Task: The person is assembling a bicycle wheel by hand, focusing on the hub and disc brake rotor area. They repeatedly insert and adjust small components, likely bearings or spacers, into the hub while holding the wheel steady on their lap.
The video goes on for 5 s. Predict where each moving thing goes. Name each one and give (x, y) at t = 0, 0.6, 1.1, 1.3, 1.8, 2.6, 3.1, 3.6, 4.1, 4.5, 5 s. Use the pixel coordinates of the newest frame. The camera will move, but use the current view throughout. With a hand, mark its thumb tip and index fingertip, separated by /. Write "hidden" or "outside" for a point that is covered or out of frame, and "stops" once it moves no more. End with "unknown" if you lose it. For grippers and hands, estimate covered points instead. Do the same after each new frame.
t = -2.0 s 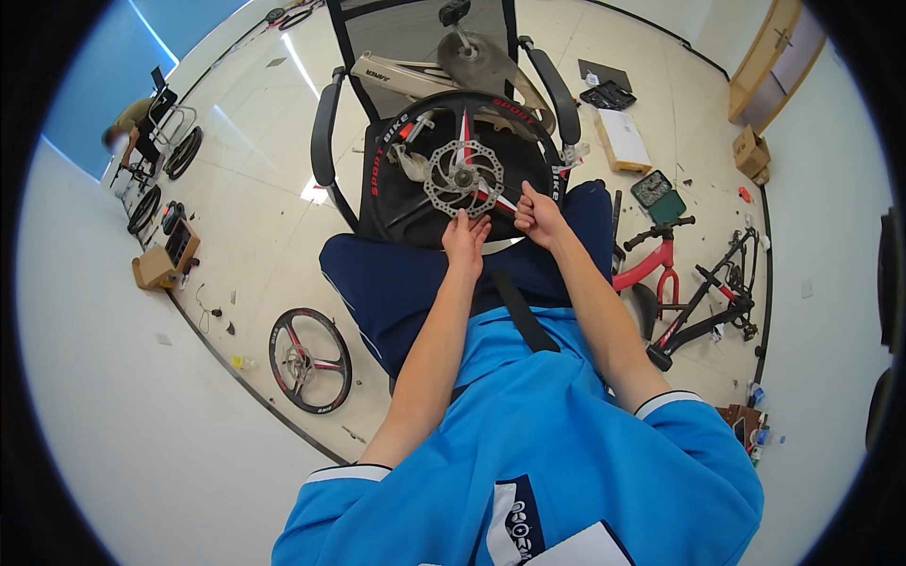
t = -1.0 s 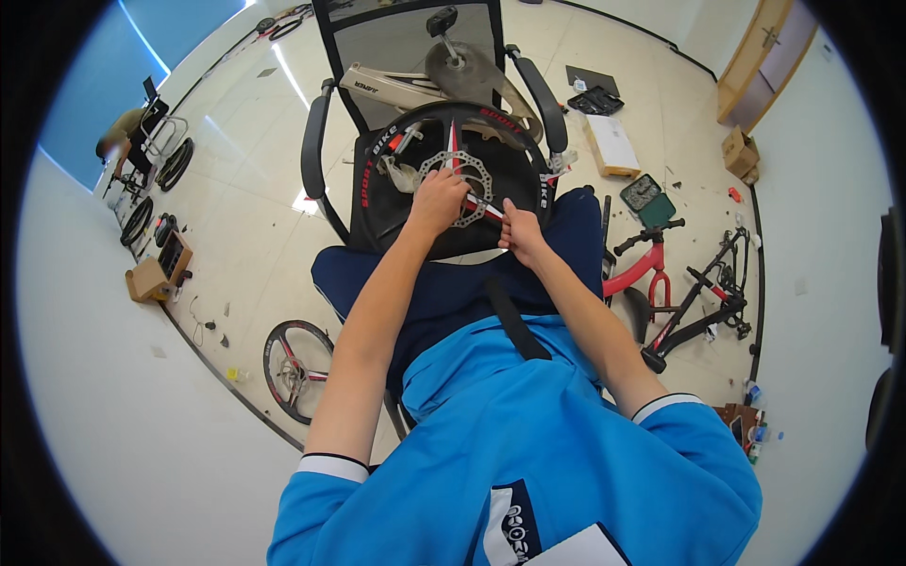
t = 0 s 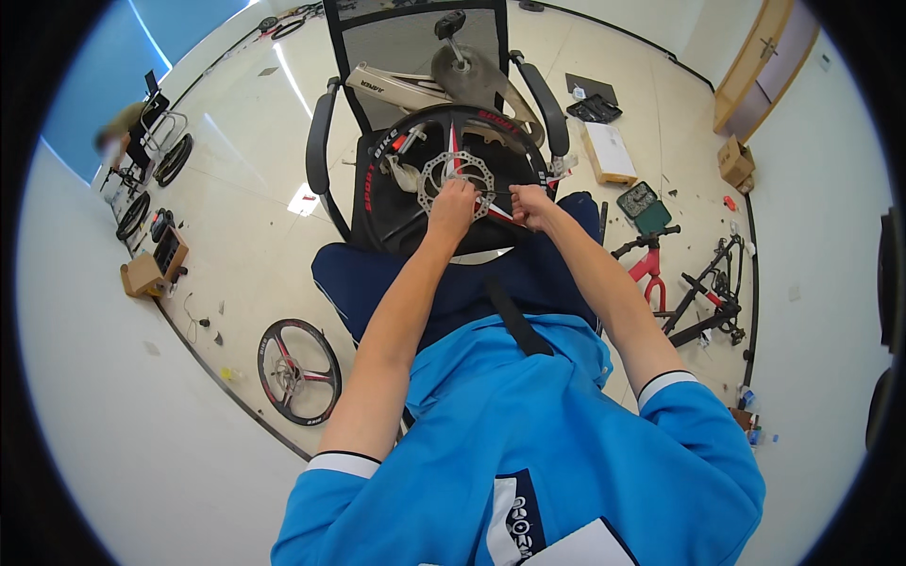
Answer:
small dark hex key: (495, 192) (489, 168) (471, 166) (468, 169) (514, 161) (502, 182) (504, 185) (503, 189) (499, 171) (507, 190) (501, 169)
left hand: (479, 194)/(472, 193) (474, 191)/(469, 191) (468, 188)/(465, 178) (463, 190)/(458, 180) (451, 201)/(443, 202) (440, 214)/(440, 218) (430, 209)/(432, 210) (434, 214)/(435, 215) (428, 196)/(430, 199) (429, 206)/(432, 210) (424, 193)/(427, 197)
right hand: (508, 185)/(517, 194) (494, 149)/(499, 166) (474, 136)/(481, 149) (470, 142)/(478, 150) (492, 160)/(499, 165) (483, 183)/(487, 194) (483, 189)/(486, 201) (485, 193)/(492, 203) (480, 176)/(489, 184) (484, 192)/(492, 202) (481, 178)/(485, 189)

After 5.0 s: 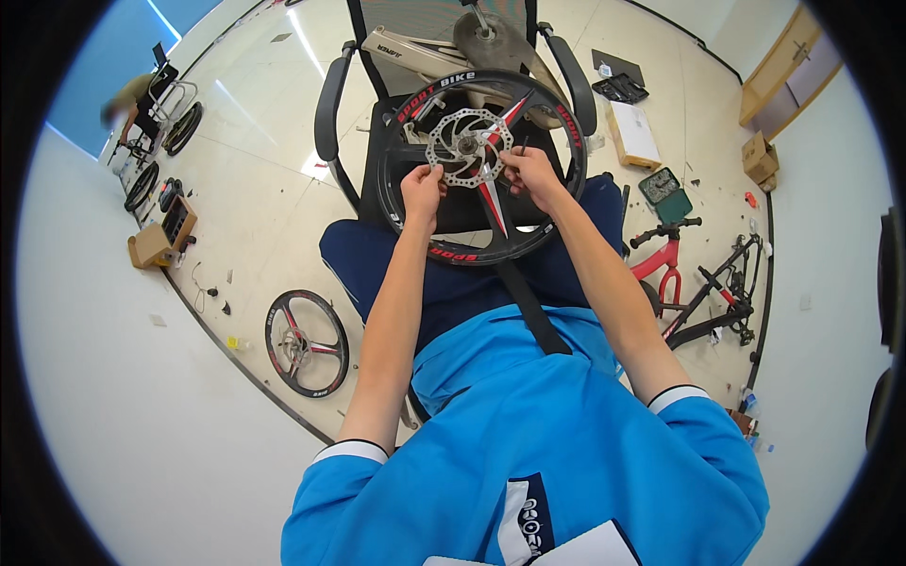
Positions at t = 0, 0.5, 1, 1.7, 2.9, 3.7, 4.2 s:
black three-spoke bicycle wheel with brake rotor: (474, 156) (477, 174) (479, 182) (483, 192) (496, 195) (485, 213) (474, 201)
left hand: (441, 167)/(444, 171) (447, 195)/(448, 198) (449, 202)/(451, 201) (448, 212)/(451, 212) (461, 210)/(466, 210) (455, 215)/(463, 206) (448, 189)/(461, 186)
right hand: (502, 154)/(506, 166) (518, 165)/(509, 178) (490, 163)/(487, 168) (494, 175)/(490, 178) (516, 177)/(509, 186) (497, 194)/(497, 200) (496, 184)/(487, 188)

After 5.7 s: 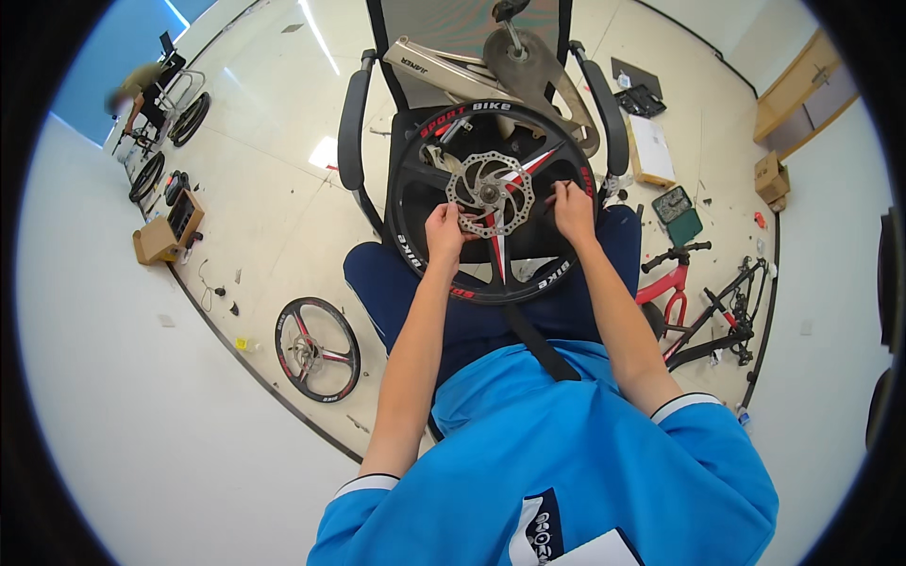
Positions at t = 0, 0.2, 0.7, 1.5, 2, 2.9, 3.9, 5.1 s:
small dark hex key: (555, 194) (571, 185) (525, 181) (526, 184) (527, 179) (533, 191) (524, 205) (519, 210)
left hand: (455, 202)/(467, 207) (468, 195)/(476, 199) (506, 195)/(500, 188) (509, 188)/(509, 182) (508, 190)/(507, 184) (514, 197)/(513, 192) (469, 185)/(470, 190) (459, 191)/(474, 197)
right hand: (553, 185)/(551, 191) (574, 177)/(564, 185) (554, 170)/(540, 174) (553, 173)/(541, 177) (545, 168)/(540, 170) (550, 198)/(564, 200) (529, 213)/(543, 221) (521, 219)/(538, 230)

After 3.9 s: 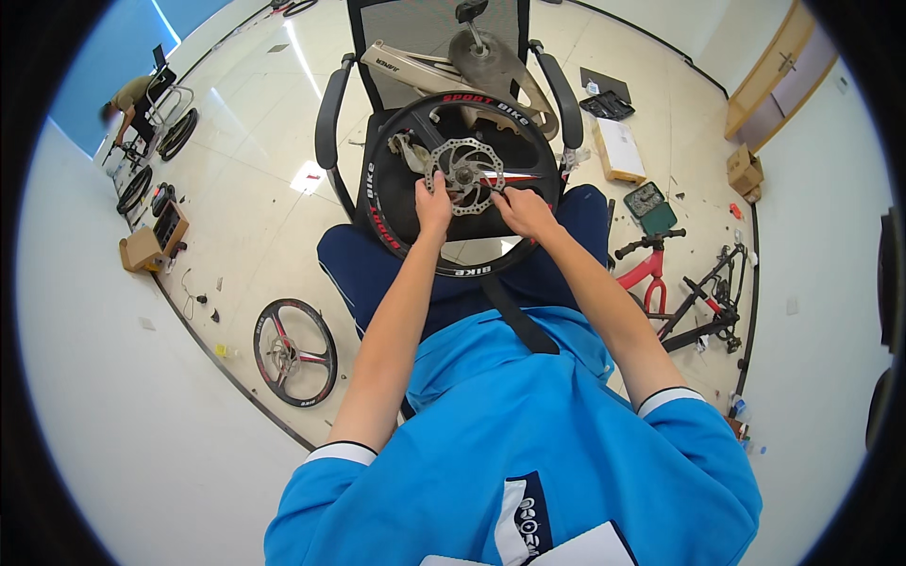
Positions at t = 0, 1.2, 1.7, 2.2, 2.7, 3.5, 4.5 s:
small dark hex key: (491, 190) (487, 194) (495, 170) (477, 156) (481, 156) hidden hidden
left hand: (439, 173)/(441, 181) (430, 179)/(445, 185) (432, 181)/(444, 187) (433, 181)/(446, 184) (435, 180)/(448, 188) (446, 195)/(459, 200) (463, 205)/(465, 200)
right hand: (496, 196)/(510, 206) (488, 201)/(506, 214) (518, 208)/(506, 160) (517, 198)/(482, 142) (497, 150)/(494, 146) (473, 190)/(486, 169) (470, 148)/(476, 148)

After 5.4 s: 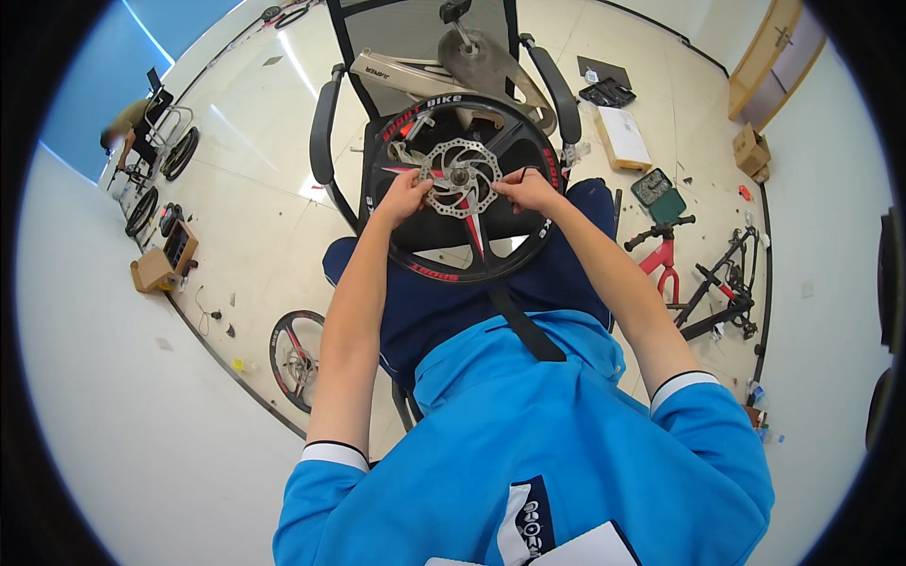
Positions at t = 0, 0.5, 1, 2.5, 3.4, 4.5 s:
small dark hex key: (521, 174) (502, 222) (478, 195) (478, 210) (484, 208) (487, 195)
left hand: (433, 181)/(434, 182) (495, 223)/(491, 225) (466, 190)/(468, 183) (470, 203)/(472, 194) (468, 201)/(468, 196) (495, 217)/(493, 224)
right hand: (491, 188)/(497, 194) (505, 223)/(516, 219) (492, 208)/(492, 203) (470, 210)/(462, 225) (484, 210)/(489, 230) (493, 200)/(502, 211)

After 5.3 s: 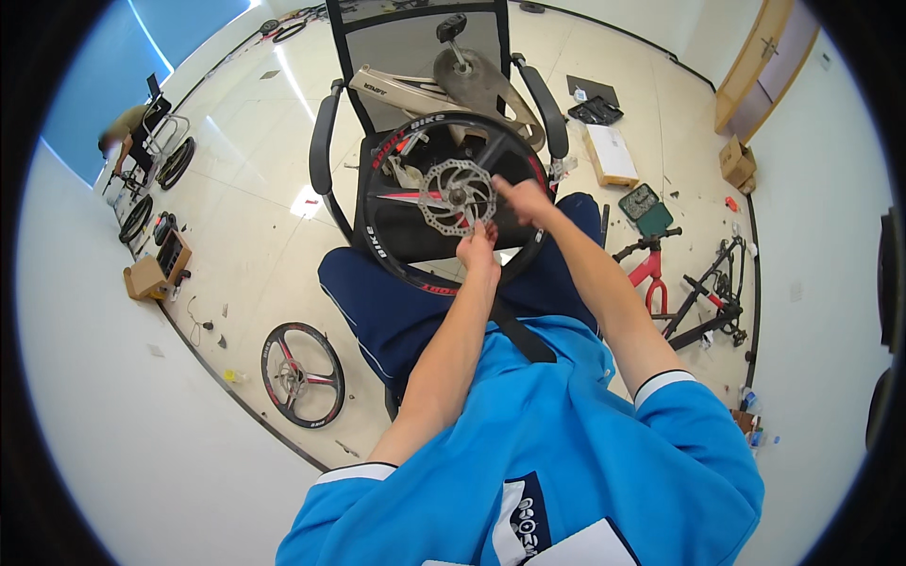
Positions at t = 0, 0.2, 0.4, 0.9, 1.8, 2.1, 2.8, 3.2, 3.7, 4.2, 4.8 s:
left hand: (476, 219)/(484, 222) (479, 219)/(486, 223) (478, 217)/(486, 221) (479, 223)/(485, 224) (446, 213)/(447, 213) (429, 192)/(424, 189) (464, 208)/(460, 199) (466, 205)/(464, 200) (469, 206)/(467, 202) (472, 207)/(472, 202) (467, 203)/(465, 198)
right hand: (493, 182)/(504, 205) (539, 146)/(554, 165) (517, 179)/(525, 194) (488, 212)/(497, 222) (482, 173)/(490, 187) (485, 199)/(494, 213) (483, 205)/(490, 227) (481, 206)/(486, 229) (482, 208)/(483, 232) (485, 224)/(490, 245) (482, 218)/(485, 231)

